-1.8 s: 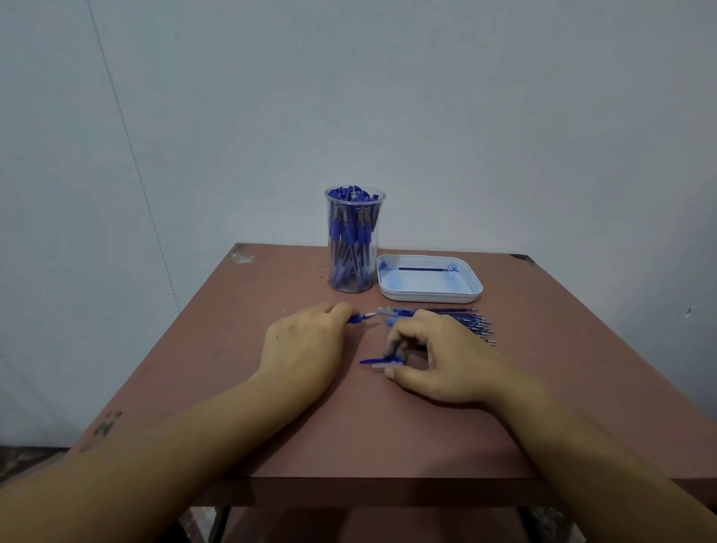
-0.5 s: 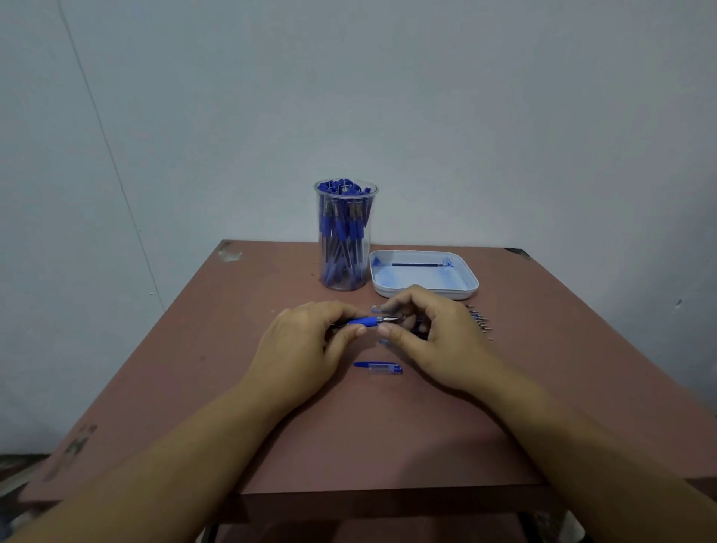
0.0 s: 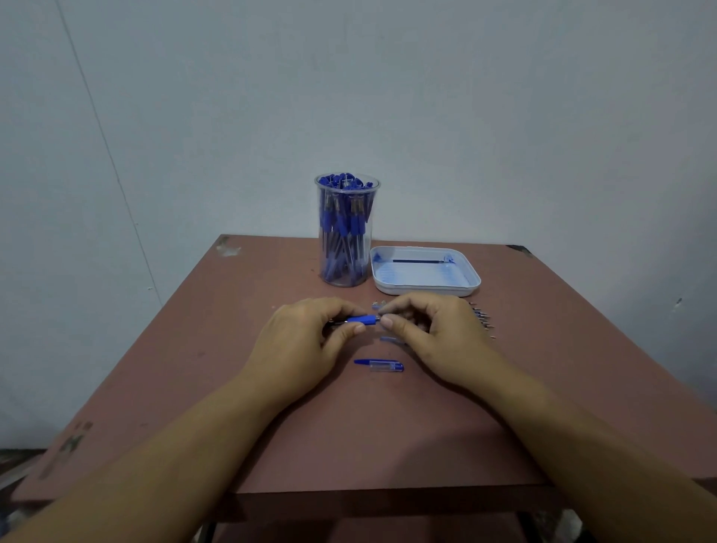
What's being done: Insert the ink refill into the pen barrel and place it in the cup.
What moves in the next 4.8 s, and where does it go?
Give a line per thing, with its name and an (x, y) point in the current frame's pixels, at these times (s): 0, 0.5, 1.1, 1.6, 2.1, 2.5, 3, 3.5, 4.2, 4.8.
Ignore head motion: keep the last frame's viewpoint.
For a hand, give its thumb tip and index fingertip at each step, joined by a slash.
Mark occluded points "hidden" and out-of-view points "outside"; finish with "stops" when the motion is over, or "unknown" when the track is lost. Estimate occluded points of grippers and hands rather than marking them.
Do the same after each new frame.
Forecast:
clear pen barrel with blue grip: (351, 320) (352, 320) (351, 320) (335, 313) (344, 321) (342, 321) (344, 320) (334, 313) stops
small metal pen tip cone: (384, 319) (385, 316) (390, 318) (379, 347) stops
blue ink refill: hidden hidden hidden (366, 311) (375, 321) (383, 319) (391, 319) (429, 313) hidden hidden
left hand: (360, 323)/(367, 314) (358, 321)/(367, 312) (355, 320)/(363, 311) (342, 315)/(347, 306) (354, 326)/(356, 312) (352, 324)/(356, 312) (353, 324)/(357, 312) (341, 315)/(347, 306) stops
right hand: (381, 318)/(378, 315) (380, 320)/(376, 312) (380, 321)/(379, 314) (379, 345)/(369, 341) (371, 327)/(372, 315) (387, 320)/(383, 314) (385, 323)/(380, 316) (431, 318)/(428, 315) (432, 272)/(428, 271) (417, 264)/(412, 264)

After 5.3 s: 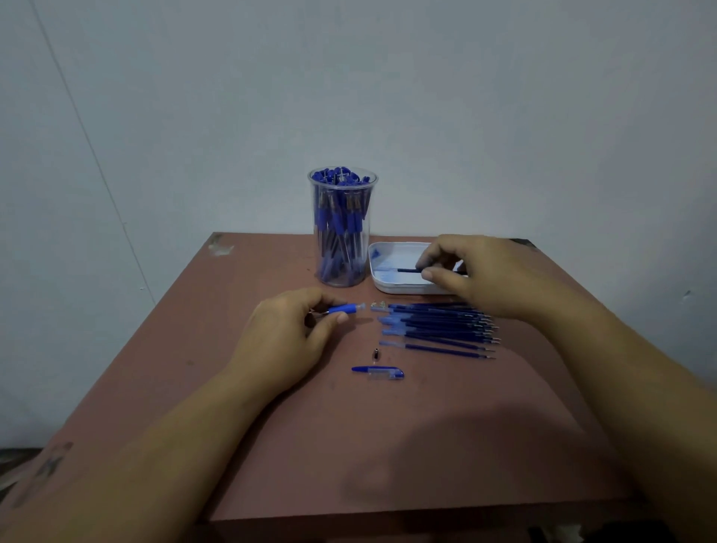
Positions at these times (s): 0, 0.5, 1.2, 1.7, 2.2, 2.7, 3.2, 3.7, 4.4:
clear pen barrel with blue grip: (333, 310) (331, 308) (329, 311) (341, 316) (346, 318) (332, 308) (340, 317) stops
small metal pen tip cone: (375, 355) (375, 355) (375, 355) (375, 355) (375, 355) (372, 353) (384, 315) stops
blue ink refill: (419, 270) (410, 310) (409, 312) (394, 313) (377, 317) (364, 306) (373, 315) hidden hidden
left hand: (341, 313)/(349, 304) (342, 312)/(347, 303) (340, 314)/(346, 305) (349, 321)/(354, 306) (353, 321)/(357, 310) (340, 311)/(345, 301) (350, 319)/(355, 310) stops
right hand: (425, 270)/(420, 272) (413, 312)/(407, 310) (413, 316)/(408, 315) (409, 314)/(416, 310) (386, 321)/(382, 319) (368, 356)/(365, 351) (386, 319)/(381, 307) (379, 323)/(375, 312) (377, 327)/(374, 303)

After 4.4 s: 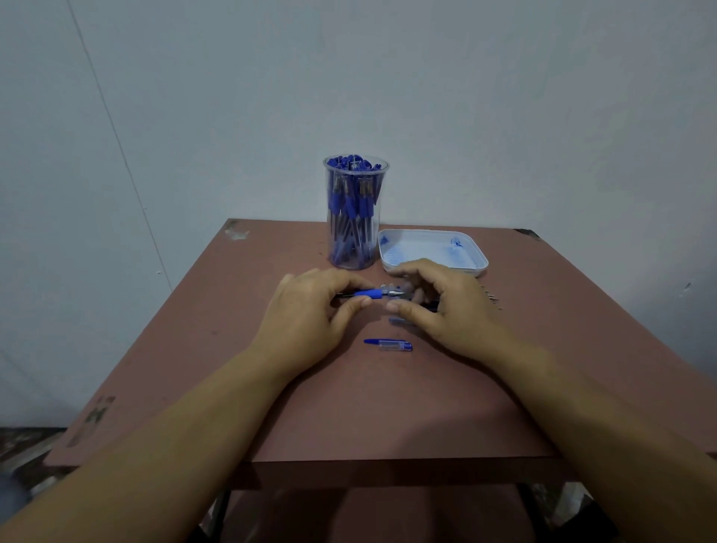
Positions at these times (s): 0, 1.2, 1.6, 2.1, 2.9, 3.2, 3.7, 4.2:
clear pen barrel with blue grip: (357, 293) (359, 297) (346, 289) (363, 295) (417, 135) (391, 137) (358, 205) hidden
blue and clear pen cap: (390, 344) (390, 344) (405, 294) (402, 293) (462, 125) (421, 107) hidden hidden
left hand: (367, 296)/(373, 287) (369, 299)/(373, 289) (354, 294)/(360, 284) (363, 298)/(371, 284) (348, 223)/(328, 155) (350, 225)/(336, 156) (348, 229)/(334, 155) (354, 230)/(339, 155)
right hand: (388, 302)/(385, 280) (386, 301)/(388, 303) (405, 303)/(409, 301) (393, 297)/(388, 291) (457, 127)/(481, 110) (416, 111)/(427, 96) (361, 186)/(358, 161) (359, 201)/(378, 150)

